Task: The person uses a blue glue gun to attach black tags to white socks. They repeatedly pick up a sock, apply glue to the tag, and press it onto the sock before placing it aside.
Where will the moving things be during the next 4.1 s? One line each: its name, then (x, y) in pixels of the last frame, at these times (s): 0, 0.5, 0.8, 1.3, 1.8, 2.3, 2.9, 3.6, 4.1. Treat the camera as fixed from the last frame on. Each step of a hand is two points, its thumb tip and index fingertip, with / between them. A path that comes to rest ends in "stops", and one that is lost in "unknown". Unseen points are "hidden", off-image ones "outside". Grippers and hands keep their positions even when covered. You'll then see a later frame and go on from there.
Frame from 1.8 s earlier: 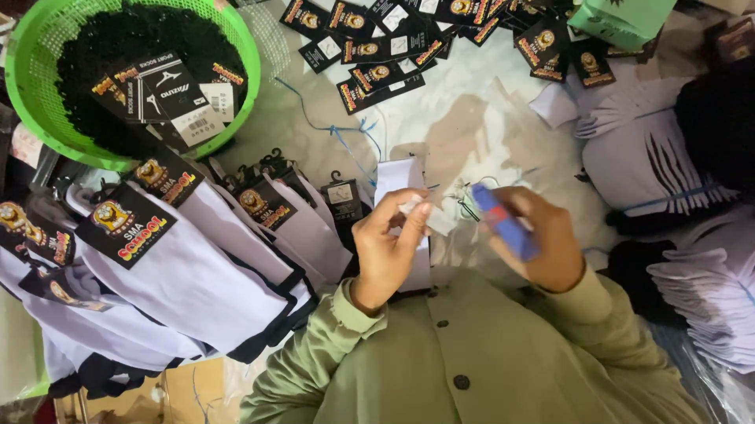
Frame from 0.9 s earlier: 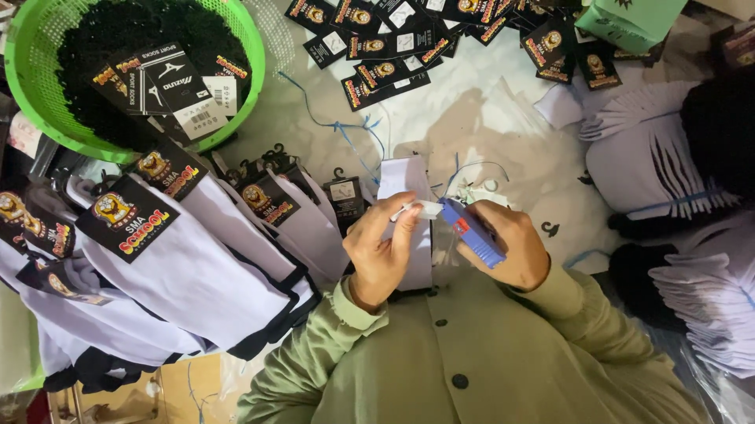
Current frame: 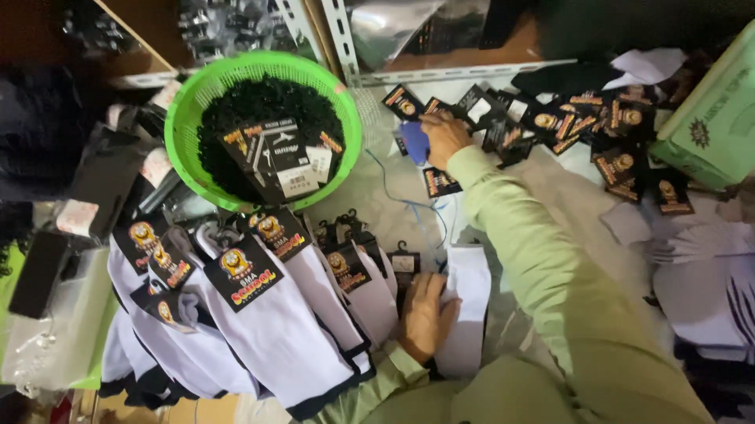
blue tagging gun: (414, 141) (560, 186) (670, 195) (574, 200) (583, 199) (555, 322) (562, 338) (558, 335) (521, 339)
pair of white socks: (465, 309) (464, 307) (465, 309) (479, 335) (472, 332) (482, 323) (489, 340) (462, 323) (455, 323)
black sock tag: hidden hidden hidden hidden (554, 230) (499, 329) (489, 319) (448, 273) (439, 265)
pile of black sock tags: (472, 127) (549, 174) (558, 183) stops
left hand: (459, 299)/(448, 285) (458, 298)/(448, 274) (465, 308)/(454, 286) (475, 302)/(463, 272) (466, 295)/(464, 291) (471, 325)/(481, 302) (492, 333)/(486, 313) (462, 302)/(453, 306) (448, 299)/(438, 293)
right hand: (431, 150)/(421, 124) (526, 205)/(530, 184) (571, 212)/(580, 197) (590, 214)/(591, 202) (586, 214)/(594, 207) (514, 309)/(527, 287) (521, 341)/(531, 310) (522, 327)/(528, 310) (494, 329)/(503, 327)

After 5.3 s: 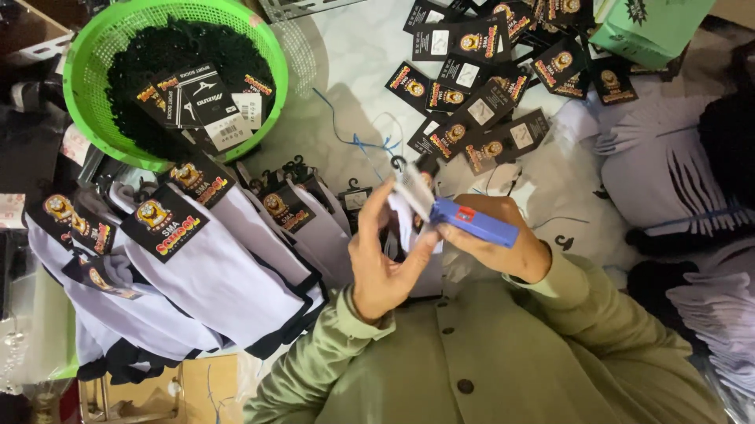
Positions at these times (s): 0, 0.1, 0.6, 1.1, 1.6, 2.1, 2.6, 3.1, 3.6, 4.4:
blue tagging gun: (474, 223) (471, 228) (453, 238) (617, 165) (564, 136) (565, 117) (632, 136) (583, 160) (512, 221) (507, 220)
pair of white socks: (415, 236) (425, 244) (424, 237) (252, 267) (203, 255) stops
black sock tag: (415, 183) (409, 188) (411, 195) (176, 230) (137, 198) stops
black sock tag: hidden hidden hidden hidden (512, 141) (531, 121) (566, 183) (518, 162) (457, 203) (430, 188)
left hand: (427, 225)/(407, 193) (435, 225)/(423, 199) (417, 226)/(432, 205) (170, 265)/(65, 266) (158, 260)/(113, 239) (419, 225)/(397, 205) (424, 214)/(426, 205) (436, 227)/(423, 214) (448, 237)/(455, 196) (427, 204)/(421, 203)
right hand: (442, 221)/(455, 228) (439, 231)/(453, 233) (444, 211)/(441, 249) (639, 159)/(578, 153) (541, 143)/(555, 136) (557, 111)/(560, 107) (582, 130)/(593, 124) (525, 157)/(536, 146) (477, 223)/(474, 197) (468, 216)/(480, 202)

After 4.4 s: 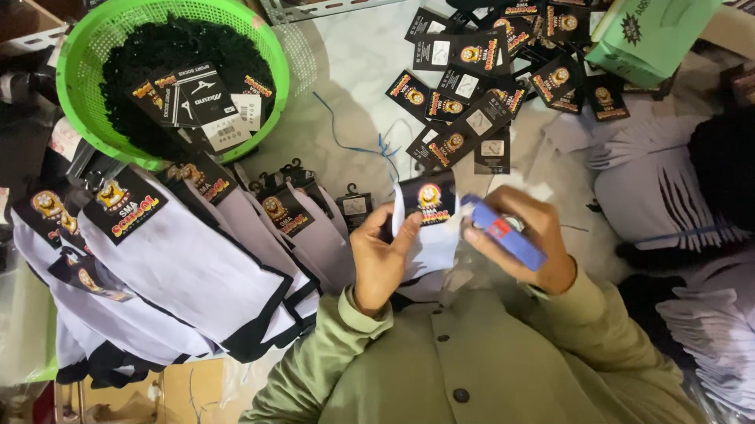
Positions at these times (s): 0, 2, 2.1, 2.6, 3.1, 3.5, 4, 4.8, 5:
blue tagging gun: (504, 233) (539, 146) (515, 145) (489, 132) (591, 115) (591, 179) (536, 198) (489, 230) (470, 228)
pair of white socks: (427, 239) (137, 274) (143, 267) (144, 277) stops
pair of white socks: hidden (426, 242) (426, 242) (426, 242) (434, 236) (453, 236) (457, 237) (421, 231) (422, 229)
black sock tag: (428, 199) (59, 207) (75, 204) (79, 210) stops
black sock tag: hidden hidden hidden (479, 99) (528, 123) (504, 190) (466, 225) (413, 187) (429, 186)
left hand: (424, 214)/(419, 213) (106, 228)/(39, 223) (91, 229)/(18, 222) (434, 241)/(410, 215) (432, 231)/(419, 221) (449, 221)/(445, 216) (455, 244)/(442, 214) (411, 214)/(406, 210) (420, 221)/(415, 215)
right hand: (466, 228)/(477, 214) (507, 149)/(515, 137) (493, 151)/(505, 147) (500, 143)/(495, 123) (540, 128)/(552, 113) (523, 187)/(532, 184) (464, 233)/(480, 189) (450, 233)/(460, 230) (447, 226)/(461, 228)

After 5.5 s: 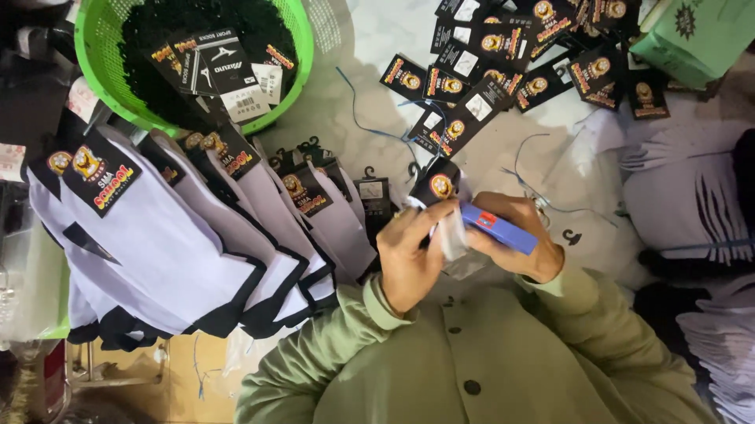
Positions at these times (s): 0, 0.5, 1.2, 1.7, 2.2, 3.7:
blue tagging gun: (495, 228) (501, 251) (529, 143) (549, 158) stops
pair of white socks: (163, 245) (163, 245) (163, 245) (112, 219) (22, 212) hidden
pair of white socks: (442, 230) (434, 252) (212, 238) (195, 228) (97, 247) (137, 260)
black sock tag: (99, 172) (99, 172) (99, 172) (93, 152) (8, 148) hidden
black sock tag: (438, 185) (439, 210) (139, 181) (141, 174) (52, 186) (100, 211)
stack of tagged white socks: (226, 236) (226, 236) (226, 236) (224, 230) (154, 230) (209, 235)
left hand: (446, 219)/(455, 204) (421, 233)/(433, 218) (211, 255)/(104, 244) (291, 245)/(240, 204) (189, 267)/(154, 235) (386, 253)/(387, 253)
right hand: (463, 228)/(481, 233) (490, 247)/(480, 233) (512, 167)/(538, 130) (350, 285)/(346, 237) (277, 286)/(275, 249) (417, 246)/(416, 248)

